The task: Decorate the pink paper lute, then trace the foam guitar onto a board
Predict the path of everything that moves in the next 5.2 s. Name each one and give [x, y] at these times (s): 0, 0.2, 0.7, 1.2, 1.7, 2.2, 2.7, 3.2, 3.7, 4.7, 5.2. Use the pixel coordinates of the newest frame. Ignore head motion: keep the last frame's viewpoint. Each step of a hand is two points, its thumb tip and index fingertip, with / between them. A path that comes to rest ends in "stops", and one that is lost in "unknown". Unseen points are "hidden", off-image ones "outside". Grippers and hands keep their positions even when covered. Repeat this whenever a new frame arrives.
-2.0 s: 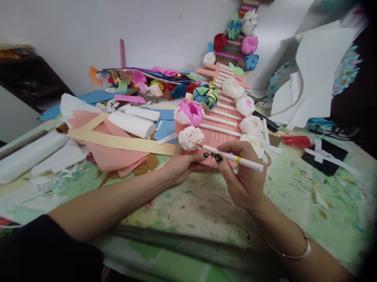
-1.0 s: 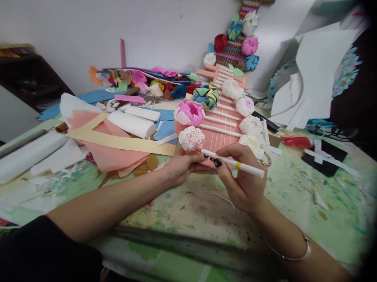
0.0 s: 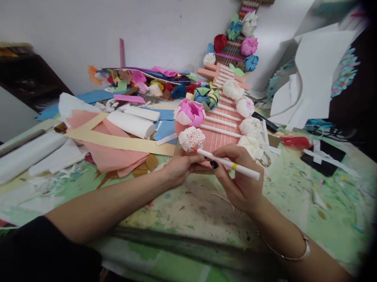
white marker with yellow band: [228, 163] [226, 163] [231, 164] [235, 165] [230, 165] [232, 168] [227, 165] [230, 166] [230, 166] [230, 166] [262, 161]
left hand: [209, 156]/[203, 155] [210, 157]/[204, 155] [210, 157]/[204, 154] [210, 157]/[205, 155] [210, 158]/[205, 155] [210, 159]/[205, 154] [210, 161]/[205, 154] [209, 160]/[205, 154] [210, 161]/[205, 154] [210, 160]/[205, 152] [208, 153]/[205, 145]
right hand: [216, 163]/[213, 159] [215, 163]/[214, 159] [218, 163]/[217, 159] [220, 164]/[219, 160] [218, 163]/[216, 160] [218, 168]/[218, 162] [216, 165]/[215, 159] [218, 166]/[215, 160] [217, 165]/[215, 159] [218, 165]/[216, 158] [245, 157]/[245, 144]

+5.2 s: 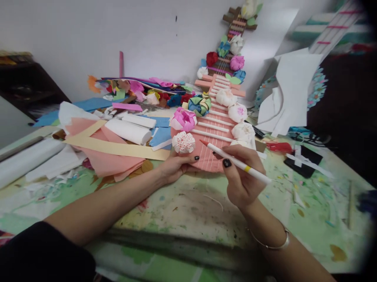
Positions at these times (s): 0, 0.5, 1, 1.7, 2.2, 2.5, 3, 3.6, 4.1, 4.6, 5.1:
pink paper lute with flowers: [212, 128] [210, 122] [209, 121] [201, 135] stops
white marker with yellow band: [239, 164] [241, 163] [232, 167] [262, 143] [227, 165] [225, 167] [223, 166] [222, 167] [228, 162] [269, 111] hidden
small marker cap: hidden hidden hidden [166, 166] [183, 180] [186, 180] [190, 181] [196, 181] [204, 166] hidden hidden
left hand: [199, 158]/[197, 151] [198, 158]/[196, 148] [197, 159]/[196, 148] [181, 158]/[175, 169] [194, 185]/[183, 191] [197, 188]/[190, 191] [201, 190]/[198, 192] [210, 197]/[195, 191] [206, 172]/[203, 176] [190, 164]/[182, 173] [183, 151]/[183, 143]
right hand: [227, 161]/[225, 150] [221, 155]/[220, 148] [213, 156]/[214, 148] [248, 142]/[244, 138] [213, 171]/[211, 170] [213, 173]/[211, 172] [208, 177]/[208, 174] [207, 179]/[207, 177] [210, 165]/[211, 171] [263, 124]/[259, 125] [236, 134]/[242, 132]

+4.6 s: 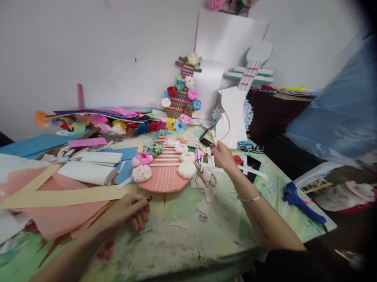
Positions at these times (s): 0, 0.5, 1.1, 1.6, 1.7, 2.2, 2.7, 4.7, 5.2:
pink paper lute with flowers: [166, 164] [167, 163] [152, 136] [162, 143] [162, 142] [172, 146] [190, 153] [227, 156] [158, 172]
L-shaped light green paper: hidden hidden hidden hidden hidden hidden hidden [163, 119] [141, 73]
left hand: [154, 198]/[148, 209] [149, 185]/[150, 175] [138, 177]/[130, 172] [141, 182]/[135, 174] [142, 182]/[137, 174] [145, 186]/[143, 173] [108, 186]/[111, 173] [160, 119]/[157, 121] [128, 86]/[129, 87]
right hand: [212, 150]/[210, 150] [199, 155]/[204, 152] [200, 155]/[198, 150] [191, 146]/[188, 144] [191, 148]/[189, 144] [195, 150]/[193, 148] [212, 148]/[210, 149] [250, 154]/[248, 152] [188, 162]/[186, 164]

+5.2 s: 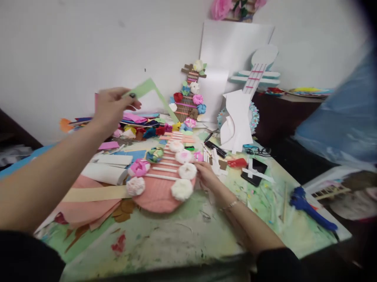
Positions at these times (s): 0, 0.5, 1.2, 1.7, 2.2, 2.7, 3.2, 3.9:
pink paper lute with flowers: [165, 174] [142, 171] stops
L-shaped light green paper: [150, 88] [166, 145] [177, 171] [187, 161] [201, 161] [203, 161] [203, 165] [203, 165]
gold-handled scissors: hidden hidden [204, 169] [203, 167] [202, 174] [201, 175] [205, 173] [197, 181]
left hand: [139, 99]/[140, 99] [155, 160]/[156, 161] [182, 180]/[181, 170] [186, 161]/[182, 163] [202, 173]/[199, 174] [202, 175]/[201, 176] [189, 171]/[187, 175] [184, 171]/[184, 176]
right hand: [193, 165]/[190, 167] [181, 161]/[183, 161] [208, 181]/[209, 172] [202, 169]/[198, 167] [199, 173]/[193, 172] [196, 177]/[192, 175] [202, 173]/[200, 175] [192, 186]/[196, 189]

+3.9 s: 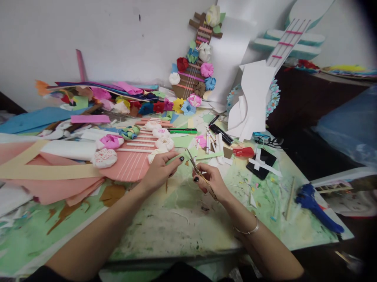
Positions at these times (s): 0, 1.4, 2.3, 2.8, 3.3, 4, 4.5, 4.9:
gold-handled scissors: [199, 171] [200, 170] [196, 177] [214, 160] [214, 159] [199, 164] [194, 182] [193, 182]
small light green paper piece: [185, 156] [179, 158] [185, 162] [185, 188] stops
left hand: [184, 158]/[183, 164] [179, 158]/[175, 155] [186, 162]/[178, 161] [186, 179]/[180, 184] [189, 162]/[189, 158] [186, 164]/[182, 162] [182, 168]/[179, 169] [182, 168]/[180, 169]
right hand: [192, 177]/[196, 179] [192, 174]/[199, 178] [186, 183]/[194, 183] [206, 159]/[213, 168] [207, 158]/[212, 166] [196, 170]/[199, 172] [188, 190]/[193, 190] [187, 189]/[193, 191]

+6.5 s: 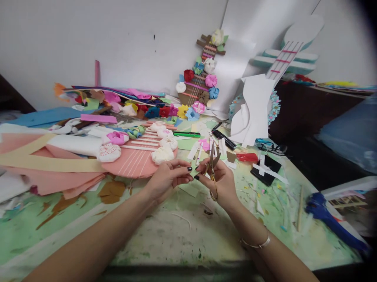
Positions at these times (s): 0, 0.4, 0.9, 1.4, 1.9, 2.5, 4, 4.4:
gold-handled scissors: [212, 168] [215, 166] [219, 166] [220, 166] [221, 168] [222, 168] [217, 167] [219, 167]
left hand: [192, 170]/[190, 167] [193, 170]/[190, 168] [199, 174]/[197, 172] [195, 177]/[197, 174] [194, 176]/[193, 176] [196, 173]/[196, 170] [197, 173]/[197, 171] [199, 177]/[199, 174]
right hand: [198, 176]/[203, 168] [199, 174]/[205, 168] [202, 169]/[209, 165] [205, 170]/[209, 165] [202, 173]/[210, 167] [204, 170]/[211, 167] [200, 174]/[208, 168] [199, 175]/[209, 171]

